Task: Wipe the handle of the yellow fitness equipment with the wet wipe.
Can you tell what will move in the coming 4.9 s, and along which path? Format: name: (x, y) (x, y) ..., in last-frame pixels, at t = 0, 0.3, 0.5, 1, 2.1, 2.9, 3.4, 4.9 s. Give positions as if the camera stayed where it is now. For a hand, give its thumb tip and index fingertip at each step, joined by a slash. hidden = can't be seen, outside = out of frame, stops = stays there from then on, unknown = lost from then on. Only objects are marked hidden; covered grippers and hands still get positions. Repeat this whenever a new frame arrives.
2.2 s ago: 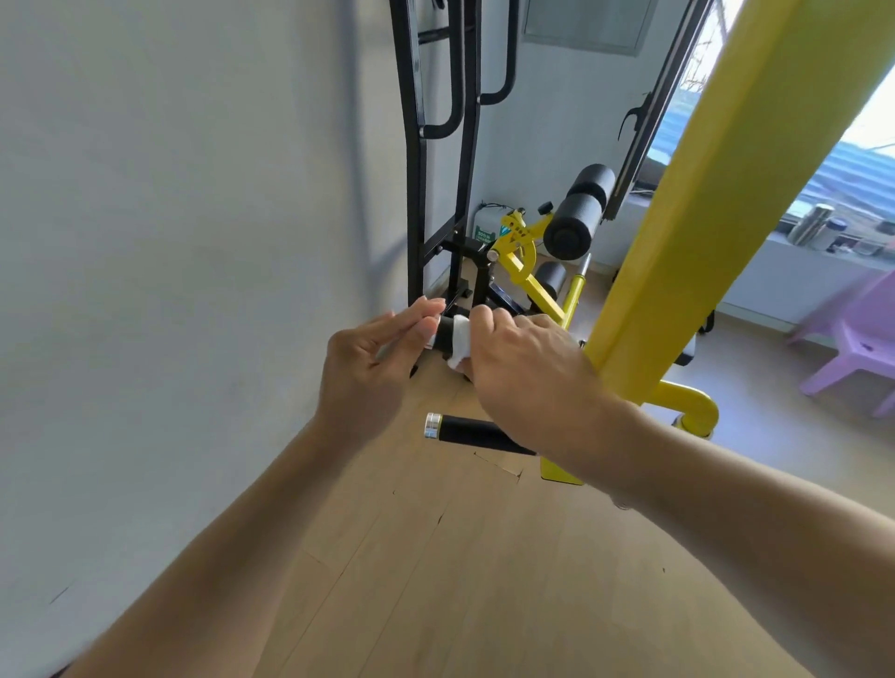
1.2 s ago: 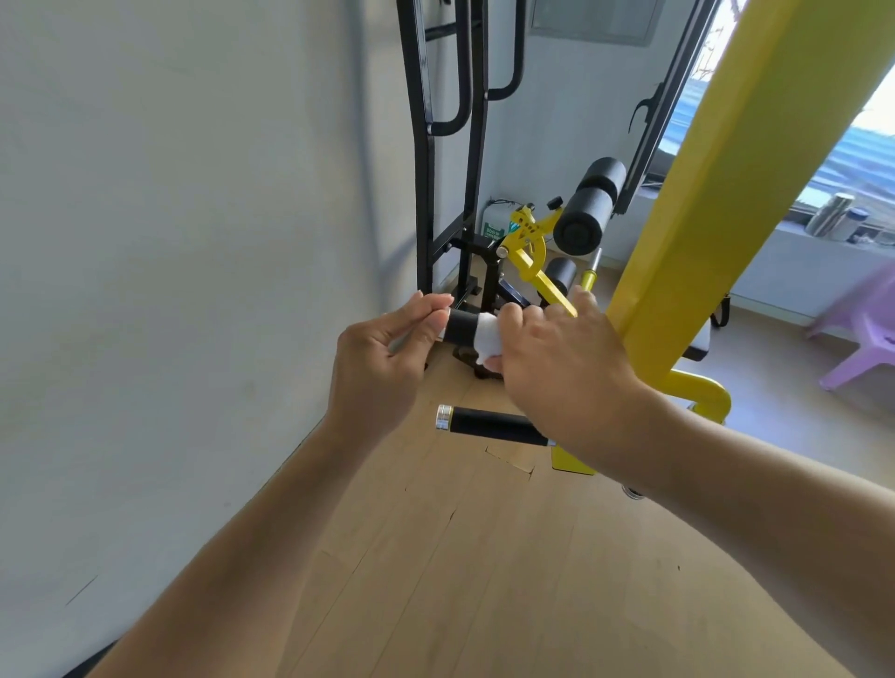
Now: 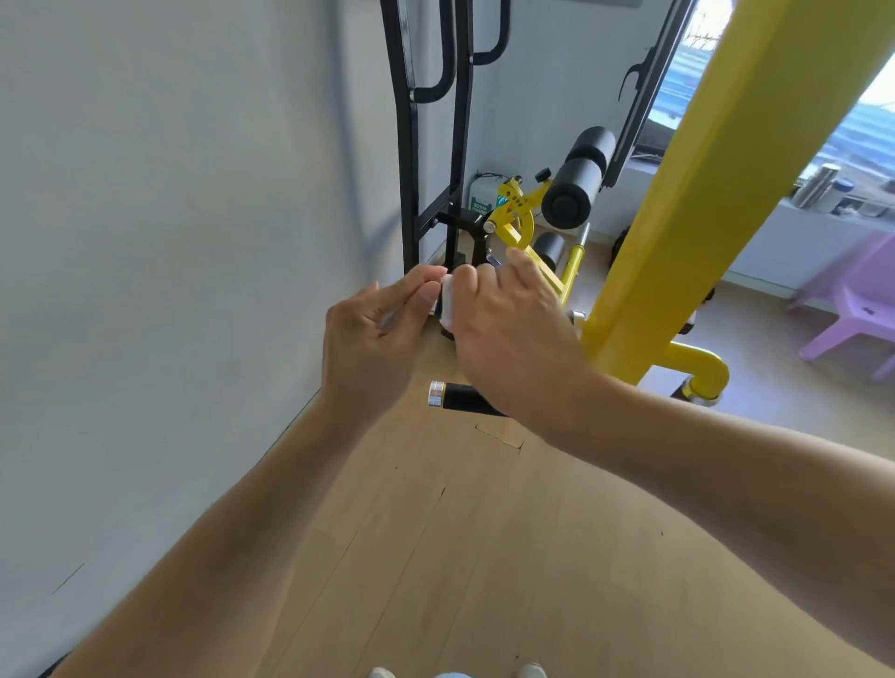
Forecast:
white wet wipe: (447, 302) (510, 315) (432, 313) (444, 300) (472, 312) (464, 385) (461, 415) (684, 425)
left hand: (429, 279)/(440, 264) (426, 283)/(436, 268) (428, 279)/(446, 263) (428, 276)/(444, 262) (426, 282)/(432, 264) (430, 399)/(428, 377) (438, 398)/(436, 379) (680, 432)/(711, 364)
right hand: (468, 305)/(481, 296) (535, 314)/(555, 308) (453, 294)/(465, 284) (475, 296)/(488, 293) (495, 350)/(463, 313) (472, 403)/(487, 385) (465, 405)/(484, 397) (667, 412)/(672, 389)

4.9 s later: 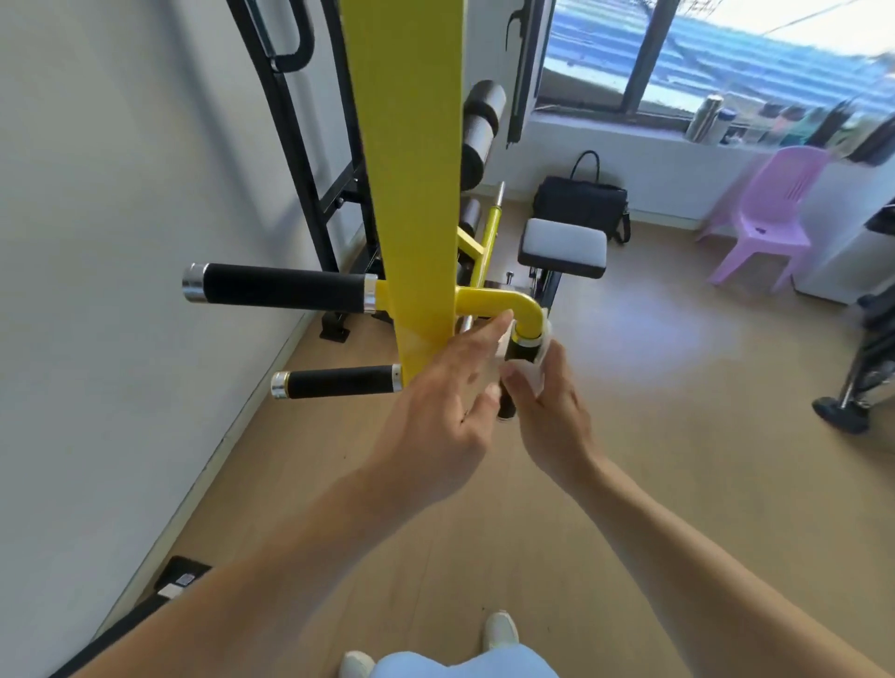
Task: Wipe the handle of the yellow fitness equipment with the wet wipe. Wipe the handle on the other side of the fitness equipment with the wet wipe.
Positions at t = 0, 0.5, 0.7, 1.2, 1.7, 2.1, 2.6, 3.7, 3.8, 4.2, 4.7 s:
white wet wipe: (529, 369) (509, 359) (503, 413) outside outside outside hidden hidden hidden hidden hidden
left hand: (498, 378)/(511, 305) (489, 374)/(482, 296) (492, 438)/(481, 371) outside outside outside unknown
right hand: (508, 360)/(518, 336) (491, 356)/(497, 347) (502, 410)/(500, 409) outside outside outside unknown

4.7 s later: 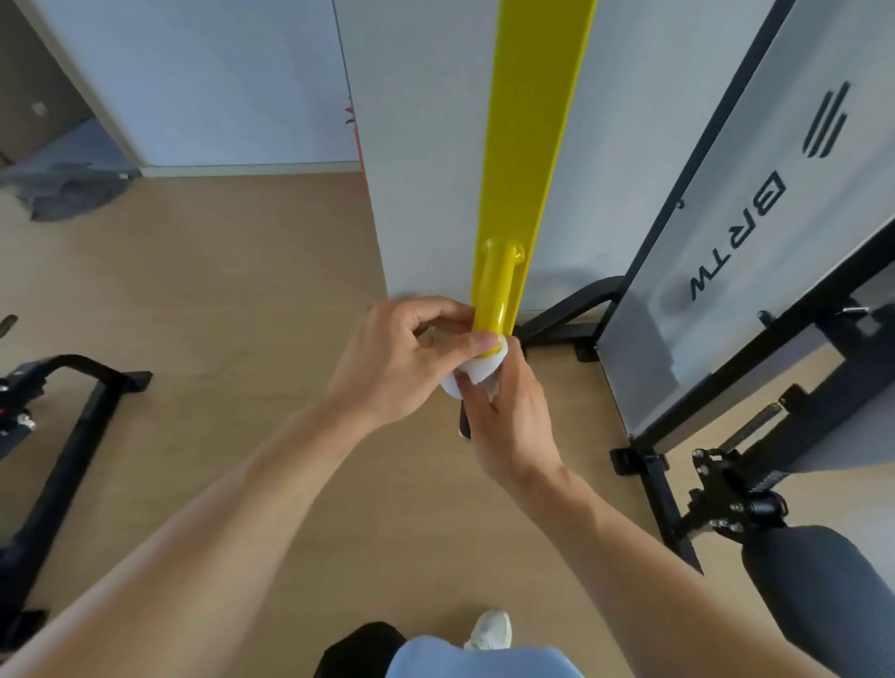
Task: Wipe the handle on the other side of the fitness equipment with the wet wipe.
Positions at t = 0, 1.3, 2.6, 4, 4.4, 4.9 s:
white wet wipe: (478, 368) (506, 377) (491, 421) (500, 222) (512, 253) (510, 266)
left hand: (496, 336)/(493, 324) (520, 334)/(507, 325) (526, 334)/(510, 322) (465, 215)/(475, 215) (521, 213)/(535, 223) (513, 224)/(528, 237)
right hand: (461, 365)/(466, 359) (482, 359)/(495, 366) (473, 410)/(496, 406) (480, 251)/(519, 205) (505, 253)/(524, 267) (506, 265)/(519, 277)

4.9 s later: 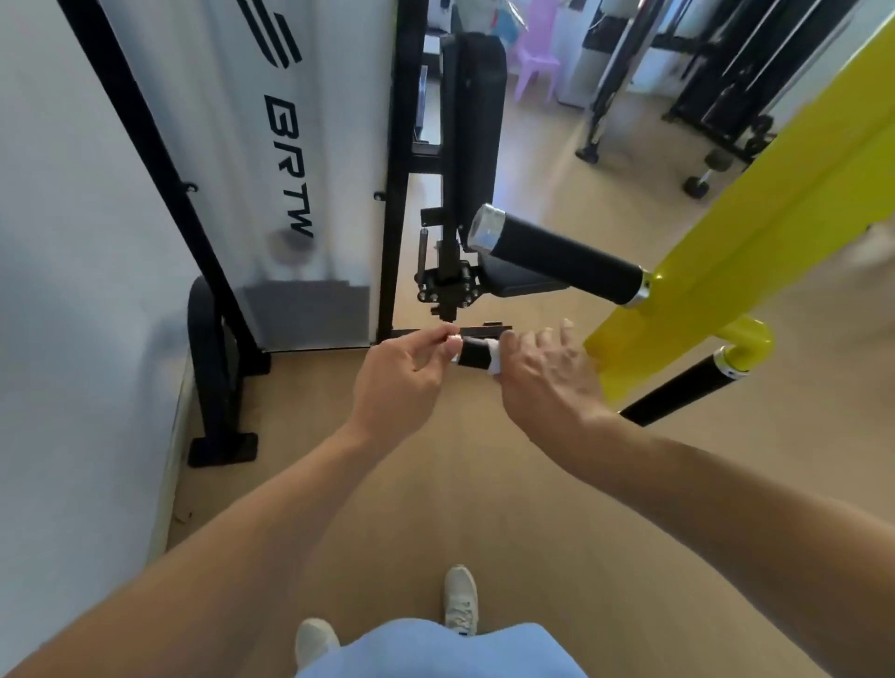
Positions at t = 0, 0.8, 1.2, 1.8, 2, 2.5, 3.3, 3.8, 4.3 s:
white wet wipe: (494, 356) (458, 355) (452, 363) (486, 363) (506, 362) (468, 362) (596, 192) (575, 271) (570, 279)
left hand: (455, 338)/(456, 328) (453, 337)/(454, 328) (454, 338)/(454, 326) (452, 339)/(449, 325) (457, 344)/(453, 328) (461, 346)/(458, 332) (464, 206)/(471, 191) (493, 211)/(499, 191) (497, 209)/(495, 187)
right hand: (507, 358)/(516, 348) (484, 355)/(484, 346) (471, 356)/(472, 348) (508, 363)/(509, 350) (524, 363)/(527, 352) (489, 362)/(490, 352) (623, 209)/(611, 208) (607, 277)/(612, 252) (577, 308)/(602, 245)

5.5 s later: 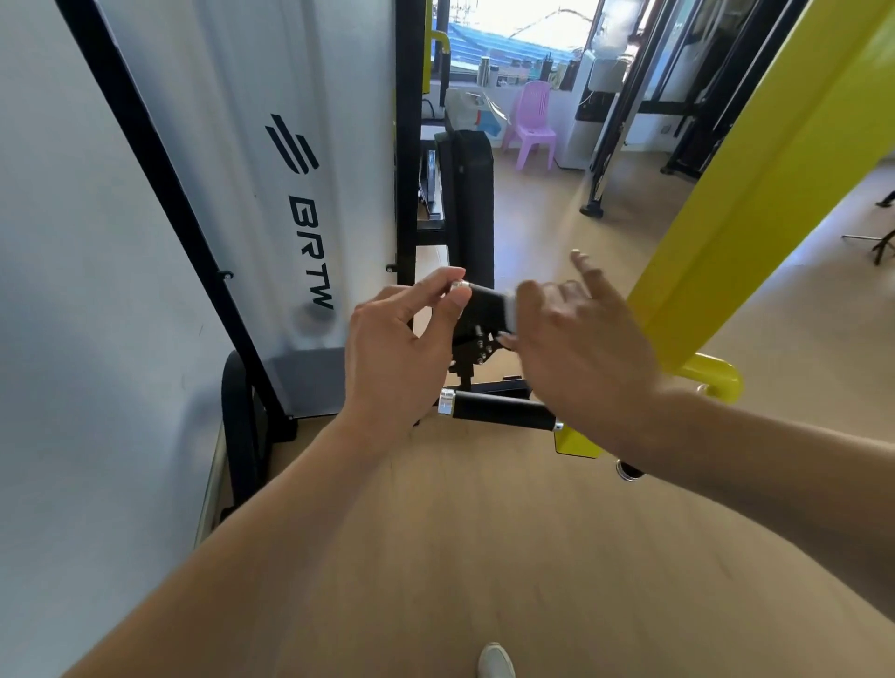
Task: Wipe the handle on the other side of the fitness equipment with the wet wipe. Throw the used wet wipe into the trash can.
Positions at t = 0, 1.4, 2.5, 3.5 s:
white wet wipe: (510, 313) (468, 306) (451, 285) outside
left hand: (460, 285)/(465, 264) (456, 283)/(462, 262) (292, 420)/(316, 400) outside
right hand: (519, 325)/(544, 313) (502, 301)/(502, 291) (275, 343)/(316, 320) outside

